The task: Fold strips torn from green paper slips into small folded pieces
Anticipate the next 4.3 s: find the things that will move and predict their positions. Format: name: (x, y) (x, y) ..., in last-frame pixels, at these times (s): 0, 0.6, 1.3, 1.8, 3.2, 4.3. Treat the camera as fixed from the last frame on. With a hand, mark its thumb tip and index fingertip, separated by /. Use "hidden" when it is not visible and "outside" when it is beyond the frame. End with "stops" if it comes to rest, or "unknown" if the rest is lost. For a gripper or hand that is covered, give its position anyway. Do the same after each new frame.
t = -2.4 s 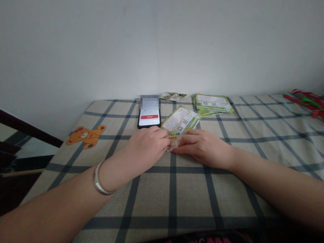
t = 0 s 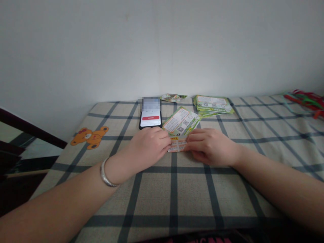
folded printed paper strip: (178, 144) (175, 144) (178, 139) (181, 140) (184, 142) (182, 143)
left hand: (169, 146)/(167, 146) (166, 144)/(168, 146) (173, 139)/(172, 141) (177, 141)/(177, 142) (181, 144)/(184, 146) (177, 144)/(178, 147)
right hand: (191, 152)/(181, 152) (181, 150)/(184, 151) (186, 141)/(184, 141) (185, 141)/(186, 143) (186, 146)/(187, 146) (186, 144)/(186, 146)

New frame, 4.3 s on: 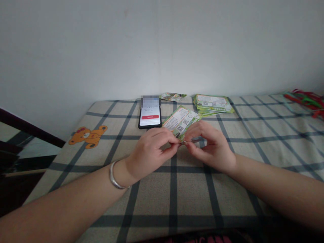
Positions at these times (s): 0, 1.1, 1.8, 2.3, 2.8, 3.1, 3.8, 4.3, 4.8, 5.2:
folded printed paper strip: (182, 142) (180, 135) (177, 135) (178, 135) (180, 135) (180, 135) (177, 134) (177, 136) stops
left hand: (178, 143)/(178, 146) (172, 137)/(170, 139) (169, 133)/(171, 129) (170, 135)/(173, 133) (175, 142)/(176, 137) (174, 139)/(175, 135) (168, 135)/(168, 131) (166, 135)/(173, 124) (171, 143)/(172, 144) (172, 146)/(173, 147)
right hand: (187, 144)/(187, 145) (188, 135)/(187, 136) (188, 139)/(187, 139) (189, 133)/(186, 127) (191, 134)/(186, 130) (191, 135)/(189, 136) (191, 145)/(182, 143) (186, 153)/(179, 152) (190, 151)/(183, 151) (190, 150)/(184, 151)

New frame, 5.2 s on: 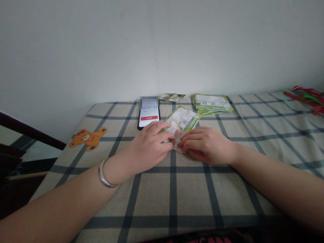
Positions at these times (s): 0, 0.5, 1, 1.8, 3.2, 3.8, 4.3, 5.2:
left hand: (170, 147)/(171, 148) (171, 149)/(174, 148) (171, 149)/(176, 151) (173, 153)/(179, 155) (173, 153)/(179, 152) (173, 152)/(179, 151) (173, 154)/(180, 152) (173, 154)/(180, 149)
right hand: (188, 151)/(182, 152) (191, 149)/(184, 153) (184, 144)/(185, 145) (181, 138)/(181, 140) (180, 137)/(181, 139) (181, 136)/(182, 136) (184, 145)/(181, 142) (184, 144)/(180, 143)

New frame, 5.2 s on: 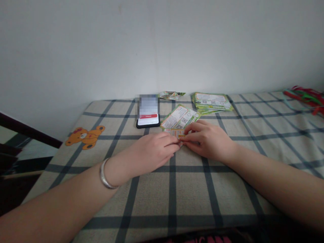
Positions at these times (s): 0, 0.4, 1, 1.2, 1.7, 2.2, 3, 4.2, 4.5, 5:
left hand: (173, 153)/(180, 148) (173, 153)/(178, 148) (173, 155)/(179, 148) (174, 154)/(180, 148) (175, 152)/(176, 150) (175, 153)/(173, 152) (174, 155)/(175, 152) (172, 154)/(179, 152) stops
right hand: (185, 142)/(180, 142) (184, 142)/(181, 141) (183, 141)/(179, 137) (183, 142)/(179, 136) (187, 147)/(180, 147) (186, 147)/(181, 147) (194, 142)/(194, 144) (197, 135)/(200, 139) (194, 136)/(195, 136) (193, 137)/(195, 138)

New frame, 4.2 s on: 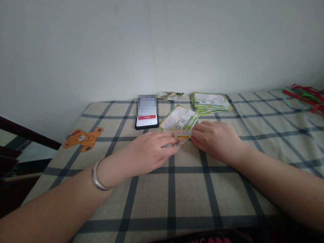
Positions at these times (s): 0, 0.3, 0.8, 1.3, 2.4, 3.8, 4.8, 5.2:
left hand: (170, 155)/(176, 153) (168, 154)/(177, 152) (170, 153)/(175, 152) (169, 148)/(168, 146) (169, 144)/(167, 144) (166, 140)/(163, 140) (162, 136)/(161, 126) (163, 139)/(169, 134)
right hand: (195, 136)/(198, 140) (192, 137)/(193, 137) (191, 138)/(193, 139) (187, 140)/(189, 141) (179, 150)/(182, 148) (190, 135)/(186, 136) (185, 136)/(197, 141) (185, 136)/(196, 141)

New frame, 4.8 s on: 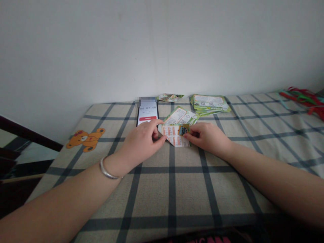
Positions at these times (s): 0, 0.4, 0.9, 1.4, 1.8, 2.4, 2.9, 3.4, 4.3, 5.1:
left hand: (164, 136)/(162, 126) (164, 139)/(170, 134) (169, 148)/(177, 145) (171, 149)/(178, 146) (170, 150)/(175, 145) (171, 154)/(179, 149) (171, 151)/(179, 151) (170, 150)/(179, 149) (170, 152)/(179, 148) (171, 153)/(181, 151)
right hand: (185, 136)/(196, 140) (185, 136)/(195, 140) (188, 135)/(197, 140) (195, 139)/(195, 138) (188, 145)/(184, 145) (188, 142)/(185, 144) (183, 138)/(184, 139) stops

